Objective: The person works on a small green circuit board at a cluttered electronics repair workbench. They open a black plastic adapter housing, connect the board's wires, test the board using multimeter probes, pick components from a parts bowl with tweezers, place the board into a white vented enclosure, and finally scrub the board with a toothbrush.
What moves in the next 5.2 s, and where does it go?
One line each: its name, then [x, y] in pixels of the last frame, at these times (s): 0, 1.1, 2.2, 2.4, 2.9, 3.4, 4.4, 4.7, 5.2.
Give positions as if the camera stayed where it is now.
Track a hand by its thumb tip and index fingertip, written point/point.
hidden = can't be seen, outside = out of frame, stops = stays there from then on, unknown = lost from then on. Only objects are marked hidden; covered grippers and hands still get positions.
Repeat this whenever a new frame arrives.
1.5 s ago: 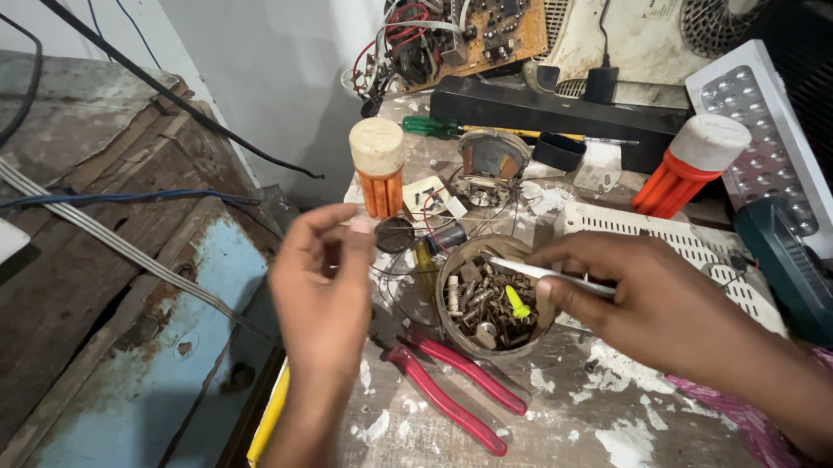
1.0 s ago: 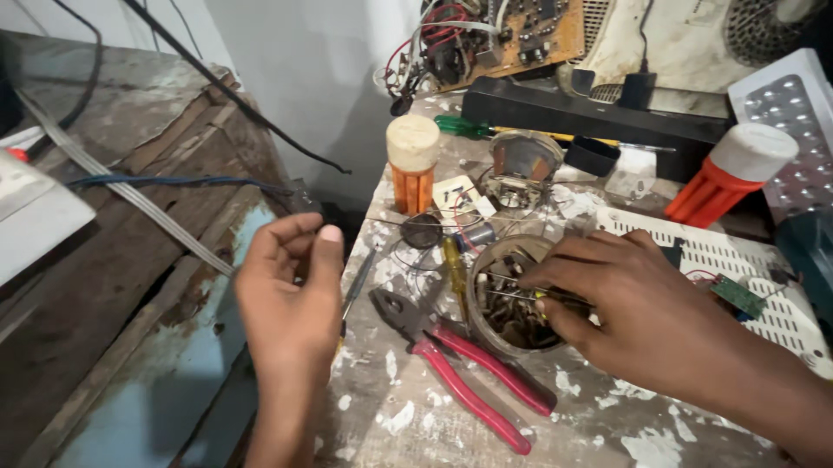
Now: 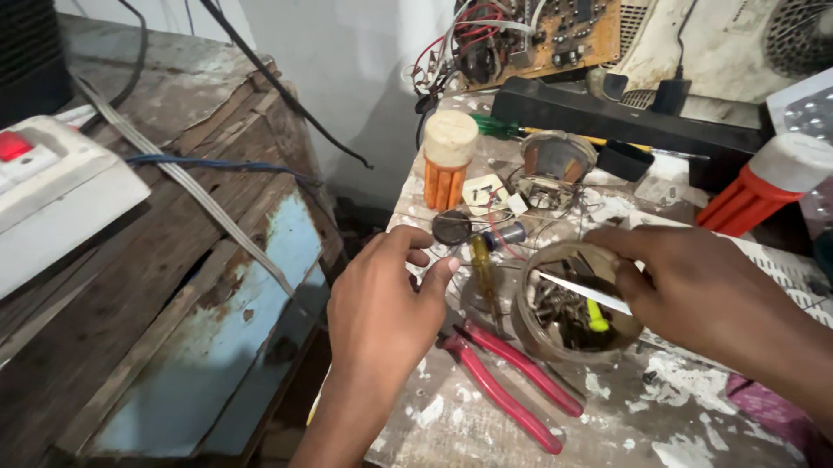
metal tweezers: [586, 292] [604, 342] [594, 323] [593, 302] [603, 297] [604, 294] [514, 258] [506, 264] [561, 251]
round bowl of screws and parts: [577, 303] [591, 347] [585, 335] [579, 330] stops
left hand: [451, 265]/[424, 240] [514, 283]/[488, 251] [555, 307]/[555, 296] [557, 314]/[556, 294] [576, 300]/[568, 279] [580, 300]/[574, 265] [485, 251]/[484, 251] [477, 237]/[466, 279] [543, 239]/[531, 228]
right hand: [607, 267]/[596, 247] [638, 318]/[620, 293] [610, 345]/[621, 332] [621, 324]/[630, 306] [632, 299]/[638, 302] [631, 308]/[630, 301] [556, 268]/[548, 265] [544, 285]/[539, 252] [614, 261]/[594, 245]

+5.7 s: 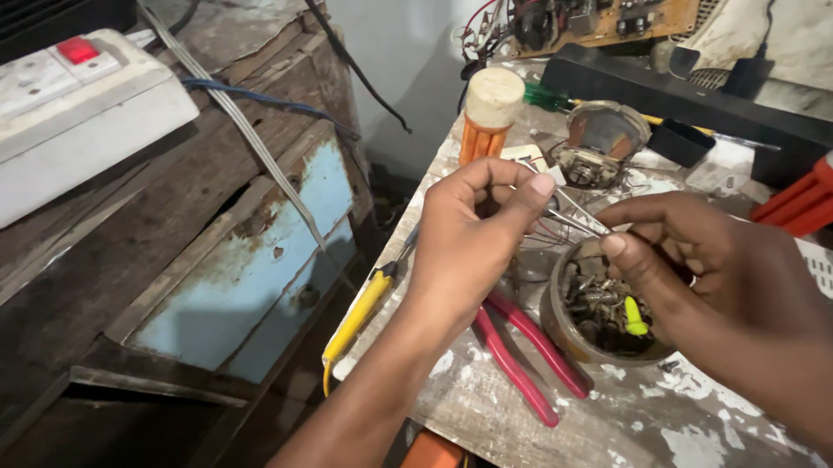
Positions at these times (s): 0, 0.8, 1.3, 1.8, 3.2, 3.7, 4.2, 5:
metal tweezers: [579, 217] [630, 218] [647, 223] [831, 237] outside [700, 296] [638, 270] [626, 247]
left hand: [546, 182]/[544, 194] [597, 201]/[592, 212] [617, 217]/[612, 222] [683, 254]/[671, 237] outside [722, 251]/[669, 264] [648, 258]/[605, 264] [633, 201]/[596, 225]
right hand: [608, 251]/[605, 222] [657, 234]/[641, 239] [686, 245]/[664, 249] outside outside outside outside/[817, 305] outside

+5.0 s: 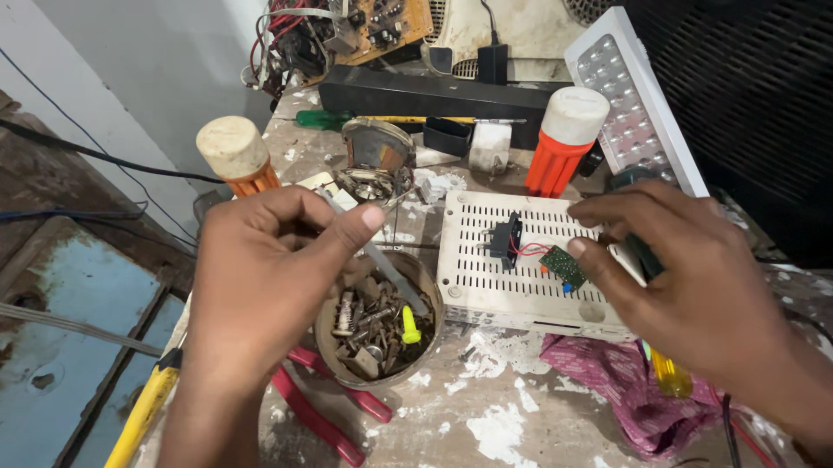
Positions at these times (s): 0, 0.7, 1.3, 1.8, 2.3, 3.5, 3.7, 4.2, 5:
metal tweezers: [381, 260] [521, 245] [553, 245] [499, 316] [519, 285] [495, 224] [445, 267] [498, 317] [542, 254]
white vented enclosure with red face: [536, 264] [536, 264] [536, 264] [536, 264] [536, 264] [536, 264] [536, 264] [539, 258] [503, 241]
left hand: [368, 217]/[351, 247] [461, 268]/[410, 230] [436, 348]/[404, 227] [423, 308]/[384, 226] [411, 290]/[393, 233] [345, 245]/[342, 220] [348, 257]/[348, 239] [353, 270]/[357, 255] [319, 255]/[314, 240]
right hand: [574, 255]/[585, 222] [530, 259]/[524, 249] [549, 262]/[535, 245] [506, 324]/[492, 315] [523, 296]/[513, 293] [509, 217]/[503, 205] [456, 269]/[448, 250] [495, 329]/[502, 268] [522, 265]/[511, 255]

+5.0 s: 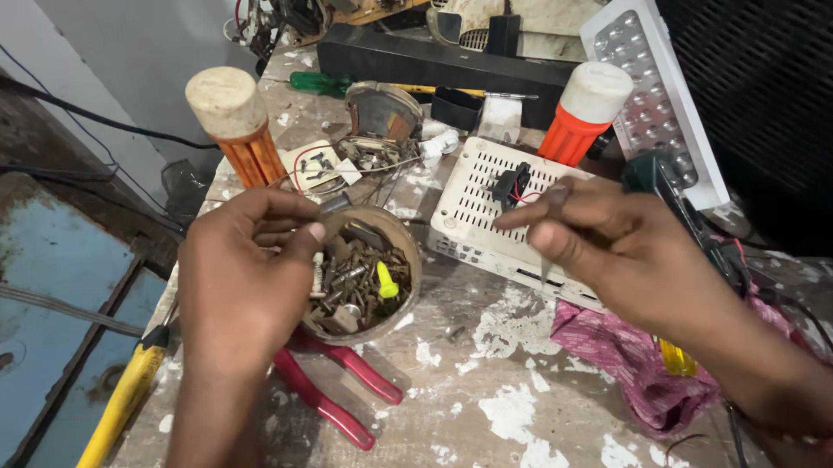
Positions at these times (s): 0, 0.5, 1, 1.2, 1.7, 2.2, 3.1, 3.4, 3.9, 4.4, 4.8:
metal tweezers: [551, 234] [520, 305] [511, 298] [499, 292] [492, 298] [565, 197] [487, 182] [464, 180] [454, 180] [442, 236] [522, 234]
round bowl of screws and parts: [357, 274] [357, 274] [357, 274] [357, 274] [357, 274] [357, 274] [357, 274] [357, 274] [357, 274] [372, 275] [458, 276]
small dark screw: hidden [466, 344] [466, 344] [466, 344] [464, 343] [491, 260] [397, 247] hidden hidden hidden hidden
left hand: [319, 227]/[313, 211] [312, 195]/[300, 190] [344, 209]/[326, 192] [344, 213]/[328, 195] [339, 211]/[320, 192] [350, 209]/[329, 190] [275, 211]/[281, 184] [277, 230]/[282, 203] [279, 235]/[285, 212] [281, 217]/[280, 200] [183, 226]/[165, 214]
right hand: [531, 244]/[517, 235] [535, 317]/[510, 303] [507, 321]/[487, 304] [503, 317]/[481, 292] [487, 321]/[480, 318] [558, 200]/[550, 195] [478, 188]/[473, 178] [448, 189]/[449, 177] [432, 206]/[437, 185] [427, 260]/[437, 285] [504, 260]/[522, 287]

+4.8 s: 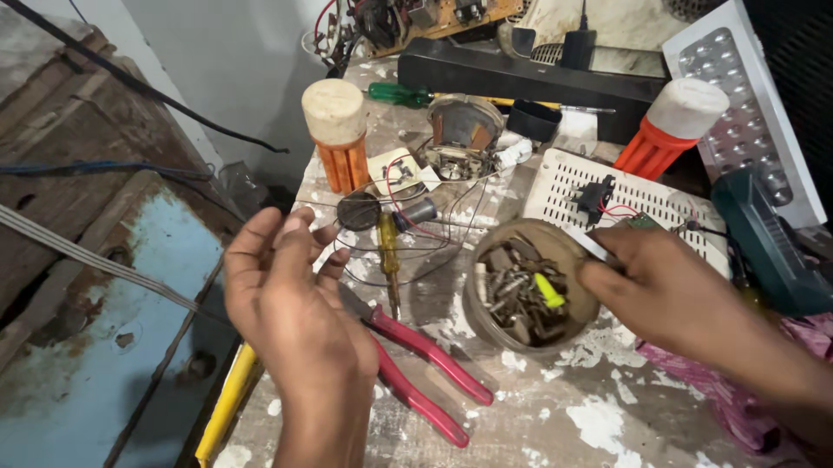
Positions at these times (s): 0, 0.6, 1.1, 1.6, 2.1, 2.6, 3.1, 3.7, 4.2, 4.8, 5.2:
metal tweezers: [596, 247] [638, 222] [683, 256] [637, 298] [741, 235] [791, 190] [815, 188] [709, 379] [726, 403] [814, 248] [714, 368]
round bowl of screws and parts: [531, 286] [546, 297] [525, 300] [482, 285] [473, 281] [492, 295] stops
white vented enclosure with red face: [625, 221] [625, 221] [625, 221] [650, 233] [670, 182] [679, 164] [687, 157] [656, 225] [676, 210] [629, 176] [625, 123]
small green circuit board wired to black housing: [635, 222] [635, 222] [635, 222] [635, 222] [779, 153] hidden hidden hidden hidden hidden hidden
pink patterned cloth: [709, 383] [709, 383] [709, 383] [709, 383] [709, 383] [709, 383] [709, 383] [709, 383] [709, 383] [709, 383] [702, 351]
left hand: [293, 227]/[272, 215] [283, 227]/[264, 213] [495, 248]/[465, 237] [444, 252]/[431, 239] [432, 243]/[413, 239] [476, 202]/[444, 205] [486, 201]/[459, 204] [530, 180]/[509, 180] [534, 184]/[519, 165] [545, 147]/[507, 73] [541, 112]/[517, 47]
right hand: [577, 272]/[594, 299] [603, 229]/[625, 248] [644, 296]/[678, 231] [626, 322]/[657, 242] [709, 238]/[728, 156] [728, 192]/[746, 130] [759, 180]/[771, 129] [661, 301]/[694, 265] [659, 319]/[694, 287] [762, 215]/[784, 185] [682, 384]/[670, 309]

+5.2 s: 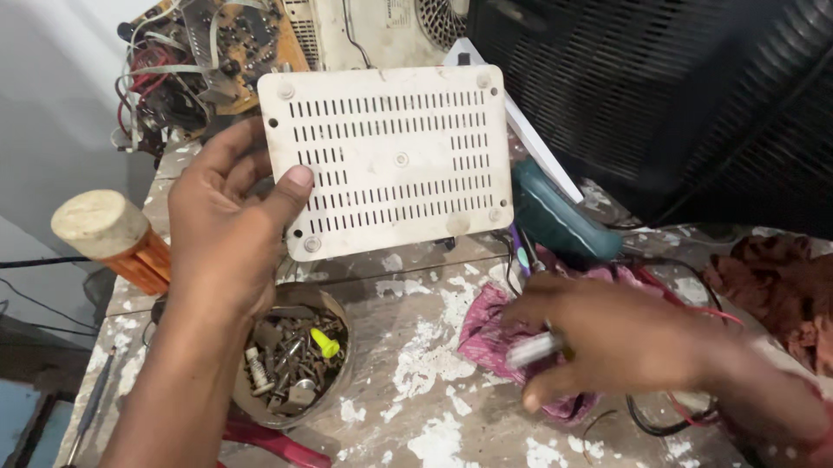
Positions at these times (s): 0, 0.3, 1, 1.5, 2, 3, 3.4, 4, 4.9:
metal tweezers: [536, 348] [577, 268] [586, 285] [619, 306] [533, 301] [706, 302] [624, 351] [562, 357] [533, 249]
white vented enclosure with red face: [388, 161] [409, 181] [425, 213] [412, 220] [395, 224] [406, 231] [406, 231] [406, 231] hidden
pink patterned cloth: [521, 338] [574, 307] [574, 319] [565, 309] [576, 281] [570, 297] stops
red and black multimeter leads: [677, 358] [675, 384] [707, 340] stops
small rusty screw: hidden hidden [549, 387] [549, 387] [549, 387] [549, 387] [549, 387] [539, 390] [482, 289]
left hand: [308, 171]/[276, 116] [327, 186]/[283, 130] [352, 214]/[324, 155] [347, 221]/[327, 170] [345, 245]/[311, 205] [517, 330]/[560, 307] [503, 336]/[541, 305] [500, 340]/[539, 308] [435, 320]/[431, 251]
right hand: [514, 373]/[496, 305] [585, 290]/[592, 274] [558, 298]/[577, 243] [581, 321]/[583, 298] [517, 309]/[534, 289] [692, 297]/[642, 301] [594, 377]/[582, 364] [572, 368]/[563, 358] [547, 243]/[531, 249]

